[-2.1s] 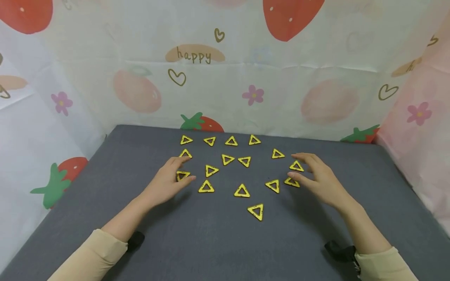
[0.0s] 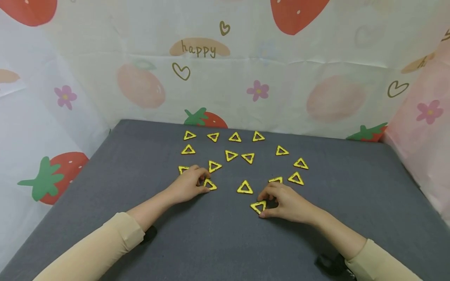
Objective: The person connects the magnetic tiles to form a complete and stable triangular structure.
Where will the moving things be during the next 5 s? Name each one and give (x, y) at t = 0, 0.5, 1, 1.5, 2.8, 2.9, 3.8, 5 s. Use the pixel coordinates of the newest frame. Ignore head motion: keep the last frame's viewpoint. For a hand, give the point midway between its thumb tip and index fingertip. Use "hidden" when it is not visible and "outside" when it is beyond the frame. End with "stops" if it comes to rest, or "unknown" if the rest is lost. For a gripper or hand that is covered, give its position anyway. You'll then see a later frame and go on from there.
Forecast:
yellow and red triangular magnetic tile: (209, 185) (207, 185) (209, 192) (217, 200) (236, 214) (236, 214) (240, 214) (240, 216)
yellow and red triangular magnetic tile: (259, 207) (260, 206) (260, 207) (259, 204) (248, 204) (248, 205) (248, 208) (247, 212)
left hand: (209, 181) (208, 181) (208, 183) (215, 191) (233, 204) (234, 204) (236, 204) (237, 206)
right hand: (253, 204) (254, 204) (253, 201) (253, 199) (244, 198) (244, 198) (244, 203) (243, 208)

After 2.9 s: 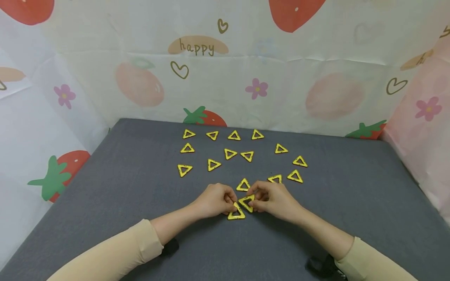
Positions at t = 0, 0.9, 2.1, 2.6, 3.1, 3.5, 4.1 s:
left hand: (233, 202) (235, 202) (237, 204) (236, 204) (236, 203) (236, 194) (242, 179)
right hand: (243, 196) (243, 201) (242, 206) stops

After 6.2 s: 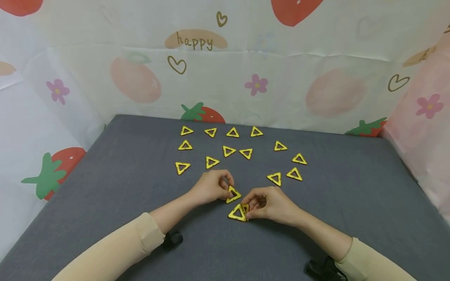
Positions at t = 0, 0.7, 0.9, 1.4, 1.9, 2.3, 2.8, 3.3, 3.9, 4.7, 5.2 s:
yellow and red triangular magnetic tile: (233, 195) (233, 202) (233, 203) (235, 206) stops
left hand: (230, 187) (230, 196) (230, 199) (232, 202) (233, 204) (233, 205) (233, 206) (233, 207) (232, 207) (214, 176) (187, 159)

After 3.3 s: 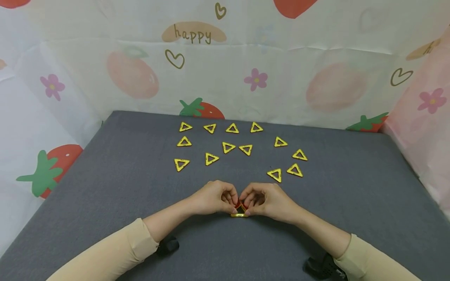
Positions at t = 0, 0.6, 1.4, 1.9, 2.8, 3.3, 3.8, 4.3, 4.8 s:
yellow and red triangular magnetic tile: (181, 165) (181, 165) (181, 165) (181, 165) (180, 164) (181, 165) (186, 169) (195, 176) (217, 197)
left hand: (233, 204) (232, 204) (213, 173) (186, 156) (182, 164) (182, 162) (187, 164) (196, 171) (215, 191)

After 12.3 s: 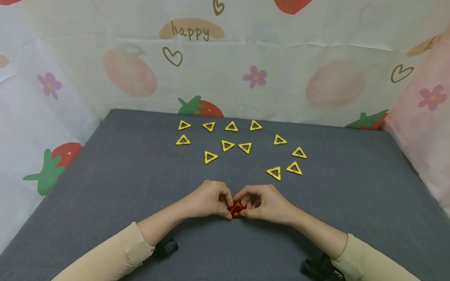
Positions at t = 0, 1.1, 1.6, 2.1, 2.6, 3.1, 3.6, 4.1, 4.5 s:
yellow and red triangular magnetic tile: (236, 212) (237, 207) (267, 174) (317, 153) (336, 153) (336, 156) (338, 156) hidden hidden
yellow and red triangular magnetic tile: (240, 208) (240, 202) (271, 170) (321, 150) (339, 149) (338, 153) (341, 154) hidden hidden
yellow and red triangular magnetic tile: (233, 208) (234, 202) (264, 169) (314, 149) (333, 149) (334, 153) (335, 153) hidden hidden
yellow and red triangular magnetic tile: (236, 211) (237, 205) (267, 171) (317, 152) (335, 151) (336, 155) (338, 155) hidden hidden
left hand: (228, 208) (228, 200) (217, 192) (215, 196) (214, 194) (214, 194) (214, 194) (215, 191) (213, 181)
right hand: (234, 202) (235, 196) (264, 167) (310, 146) (330, 144) (329, 147) (341, 135) (314, 134) (293, 142)

